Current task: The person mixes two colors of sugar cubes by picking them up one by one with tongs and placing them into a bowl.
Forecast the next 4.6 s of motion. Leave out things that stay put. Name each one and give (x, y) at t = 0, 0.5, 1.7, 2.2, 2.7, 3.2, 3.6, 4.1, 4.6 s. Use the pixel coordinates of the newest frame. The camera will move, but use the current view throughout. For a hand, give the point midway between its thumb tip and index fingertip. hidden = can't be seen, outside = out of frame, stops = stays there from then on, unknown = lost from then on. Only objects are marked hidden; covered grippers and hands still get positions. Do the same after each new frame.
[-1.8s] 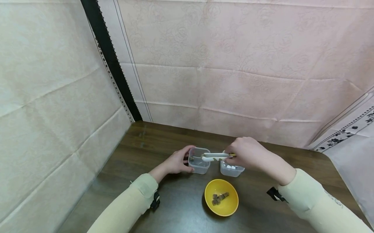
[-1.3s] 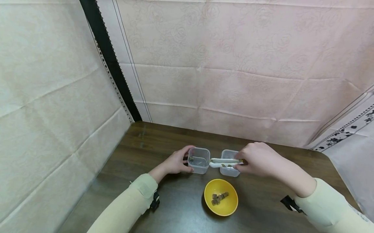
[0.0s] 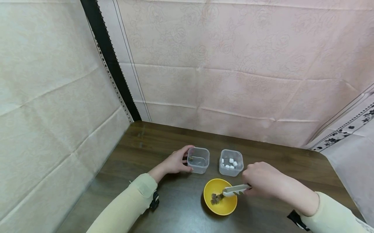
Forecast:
white-tipped tongs: (237, 190) (235, 192) (229, 176) (221, 165) (213, 156) (207, 154) (203, 154) (199, 156) (197, 156)
brown sugar cube: (224, 193) (224, 195) (220, 205) stops
right hand: (247, 192) (244, 191) (237, 179) (230, 168) (221, 159) (215, 156) (210, 156) (205, 156) (203, 156)

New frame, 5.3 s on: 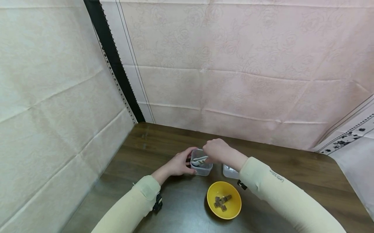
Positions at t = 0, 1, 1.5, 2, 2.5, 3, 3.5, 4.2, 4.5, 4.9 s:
white-tipped tongs: (201, 159) (217, 157) (228, 166) (237, 180) (236, 189) (235, 191) (236, 191) (245, 182) (247, 175) (250, 171)
brown sugar cube: (195, 162) hidden hidden hidden hidden (222, 192) stops
left hand: (196, 160) (196, 160) (196, 160) (196, 160) (196, 160) (196, 160) (195, 159) (198, 152) (207, 152) (220, 153)
right hand: (206, 159) (225, 161) (238, 171) (246, 186) (245, 192) (243, 194) (245, 195) (256, 187) (258, 182) (262, 177)

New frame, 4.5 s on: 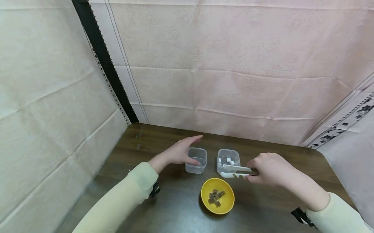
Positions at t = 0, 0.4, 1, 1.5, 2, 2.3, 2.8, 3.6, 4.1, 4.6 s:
white-tipped tongs: (239, 171) (242, 167) (246, 161) (245, 160) (243, 158) (241, 157) (238, 157) (234, 159) (231, 159) (229, 160)
left hand: (200, 150) (213, 150) (221, 155) (223, 157) (223, 158) stops
right hand: (249, 177) (252, 172) (256, 167) (255, 165) (252, 164) (250, 163) (246, 162) (241, 163) (238, 162) (236, 161)

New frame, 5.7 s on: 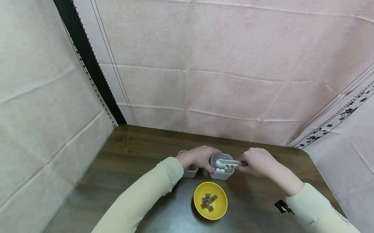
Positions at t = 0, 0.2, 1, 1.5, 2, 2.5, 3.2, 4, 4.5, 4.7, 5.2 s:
white-tipped tongs: (231, 163) (236, 165) (238, 179) (236, 186) (232, 189) (229, 189) (227, 193) (227, 194) (226, 194) (226, 195) (235, 174)
white sugar cube: (218, 162) (220, 163) (218, 177) (216, 184) (213, 188) (212, 189) (213, 195) (215, 196) (217, 196) (218, 197) (213, 205)
right hand: (241, 167) (246, 170) (252, 185) (247, 191) (244, 193) (240, 193) (238, 196) (237, 198) (234, 197) (236, 197) (246, 178)

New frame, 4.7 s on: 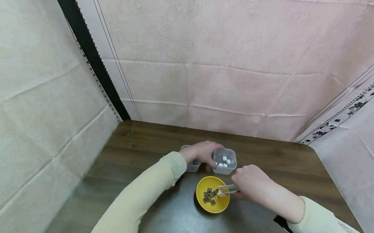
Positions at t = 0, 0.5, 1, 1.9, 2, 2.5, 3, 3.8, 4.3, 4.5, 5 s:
white-tipped tongs: (228, 190) (237, 169) (237, 158) (226, 160) (226, 160) (225, 161) (225, 160) (223, 160) (225, 160) (227, 159) (233, 159)
white sugar cube: (220, 192) (215, 199) stops
right hand: (237, 192) (248, 174) (247, 163) (233, 161) (232, 161) (231, 162) (231, 161) (230, 160) (232, 161) (235, 161) (241, 163)

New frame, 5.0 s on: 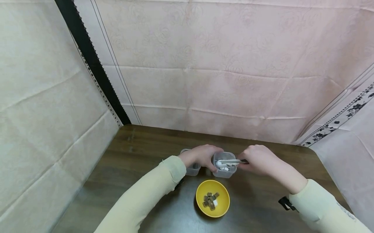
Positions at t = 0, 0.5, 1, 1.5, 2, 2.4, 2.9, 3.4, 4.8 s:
white-tipped tongs: (232, 162) (238, 166) (240, 178) (234, 190) (228, 195) (226, 196) (229, 193) (240, 172) (232, 162)
white sugar cube: (219, 164) (221, 166) (222, 179) (220, 192) (220, 198) stops
right hand: (240, 165) (249, 170) (252, 182) (245, 193) (237, 195) (236, 195) (238, 195) (251, 177) (239, 165)

